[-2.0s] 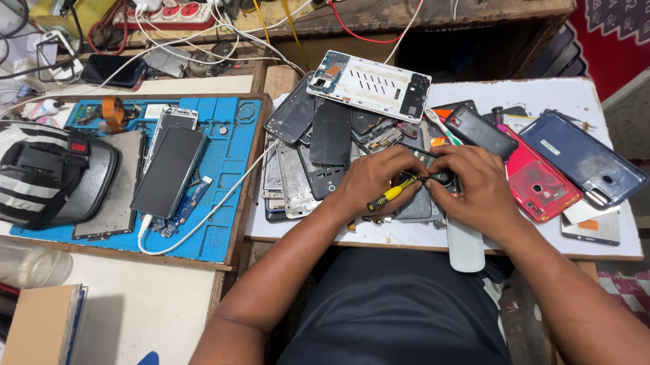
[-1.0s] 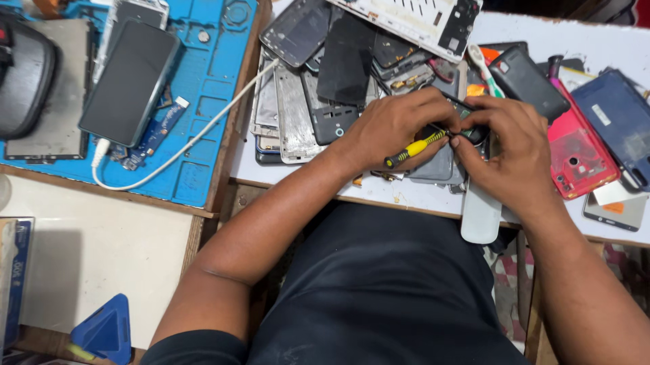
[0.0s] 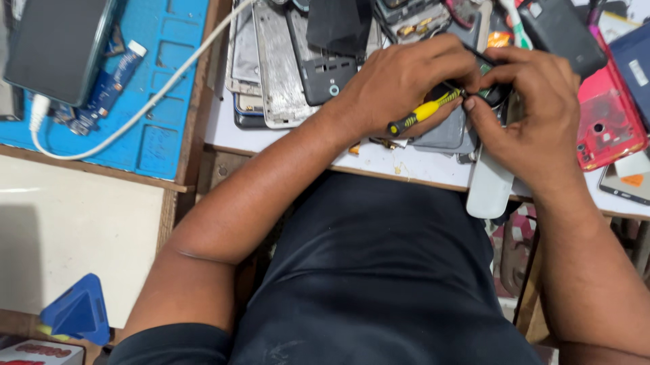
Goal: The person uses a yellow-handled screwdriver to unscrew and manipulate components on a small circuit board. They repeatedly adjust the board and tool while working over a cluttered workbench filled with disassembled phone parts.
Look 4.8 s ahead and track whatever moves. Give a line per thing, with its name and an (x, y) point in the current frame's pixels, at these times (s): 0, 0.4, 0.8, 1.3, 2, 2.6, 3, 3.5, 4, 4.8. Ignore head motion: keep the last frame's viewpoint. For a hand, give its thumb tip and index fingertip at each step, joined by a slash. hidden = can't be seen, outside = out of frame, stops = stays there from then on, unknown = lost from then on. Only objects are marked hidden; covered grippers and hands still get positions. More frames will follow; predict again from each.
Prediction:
small green circuit board: (484, 83) (479, 81) (474, 91) (475, 92) (476, 93) (479, 87) hidden hidden hidden (477, 85)
left hand: (453, 104)/(470, 81) (448, 100)/(448, 81) (444, 90)/(447, 77) (445, 98)/(442, 80) (452, 101)/(455, 72) (447, 90)/(439, 76) (448, 86)/(441, 83) (451, 80)/(464, 59) (453, 90)/(450, 72) (445, 99)/(453, 73)
right hand: (476, 103)/(492, 90) (480, 109)/(491, 96) (482, 110)/(491, 98) (480, 111)/(492, 98) (479, 106)/(491, 97) (487, 101)/(495, 92) (487, 94)/(494, 88) (480, 99)/(490, 94) (481, 103)/(493, 94) (460, 92)/(476, 75)

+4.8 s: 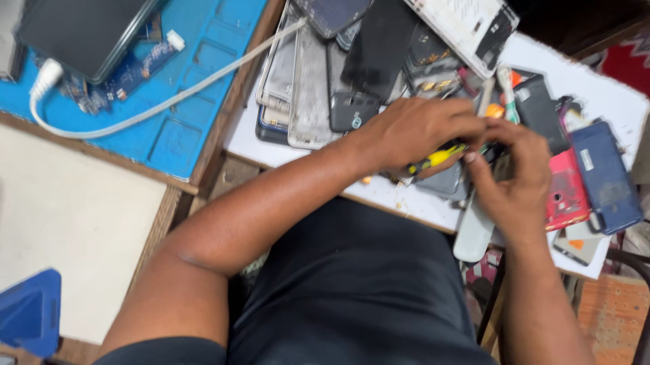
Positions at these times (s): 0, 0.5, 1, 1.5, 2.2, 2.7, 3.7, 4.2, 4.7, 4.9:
yellow and black screwdriver: (438, 158) (435, 156) (435, 152) (435, 153) (436, 155) (436, 140) (432, 132) (430, 137) (429, 138) (435, 141)
small green circuit board: (487, 152) (485, 152) (484, 153) (483, 152) (485, 153) (485, 144) (476, 144) stops
left hand: (461, 158)/(473, 138) (461, 159)/(475, 144) (464, 160)/(475, 146) (461, 160)/(475, 146) (460, 153)/(473, 142) (461, 149)/(468, 135) (455, 142)/(454, 123) (455, 144)/(454, 129) (457, 144)/(453, 127) (456, 152)/(456, 135)
right hand: (469, 155)/(485, 144) (464, 156)/(481, 140) (461, 152)/(478, 144) (464, 154)/(477, 137) (464, 157)/(478, 138) (469, 155)/(487, 127) (462, 155)/(478, 131) stops

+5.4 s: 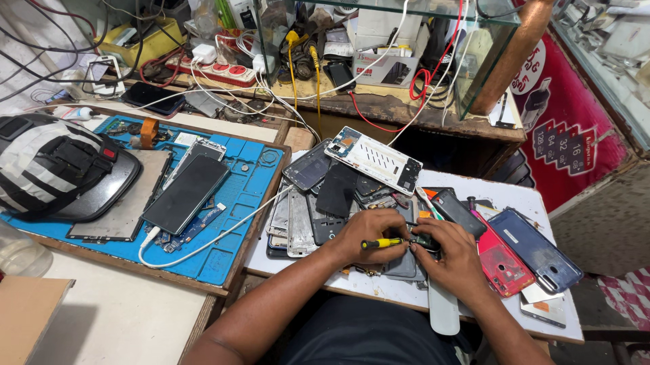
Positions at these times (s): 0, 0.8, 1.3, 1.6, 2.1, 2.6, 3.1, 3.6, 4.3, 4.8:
yellow and black screwdriver: (383, 242) (386, 250) (388, 252) (387, 253) (387, 254) (372, 244) (367, 252) (366, 246) (371, 244) (377, 250)
small green circuit board: (421, 240) (418, 238) (419, 239) (419, 240) (419, 243) (404, 235) (399, 240) (402, 239) (408, 237) (415, 240)
left hand: (403, 247)/(401, 235) (402, 245)/(397, 227) (402, 247)/(401, 229) (401, 249)/(400, 232) (401, 249)/(400, 234) (385, 241)/(384, 228) (384, 246)/(382, 236) (386, 243)/(382, 231) (393, 241)/(388, 228) (399, 244)/(398, 232)
right hand: (414, 249)/(418, 230) (417, 251)/(419, 231) (414, 250)/(417, 230) (414, 251)/(417, 232) (414, 254)/(417, 234) (397, 243)/(402, 225) (390, 245)/(393, 226) (393, 246)/(396, 226) (400, 245)/(408, 234) (407, 248)/(414, 236)

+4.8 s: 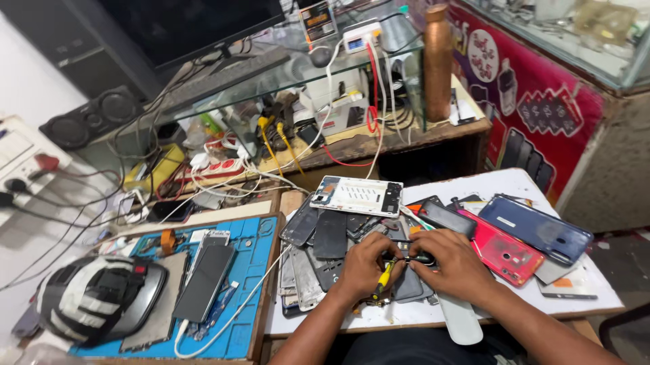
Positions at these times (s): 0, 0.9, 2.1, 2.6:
yellow and black screwdriver: (384, 278) (379, 263) (371, 275) (371, 274)
right hand: (414, 266)/(417, 253) (417, 266)/(414, 249) (404, 264)/(402, 246) (405, 264)/(405, 248)

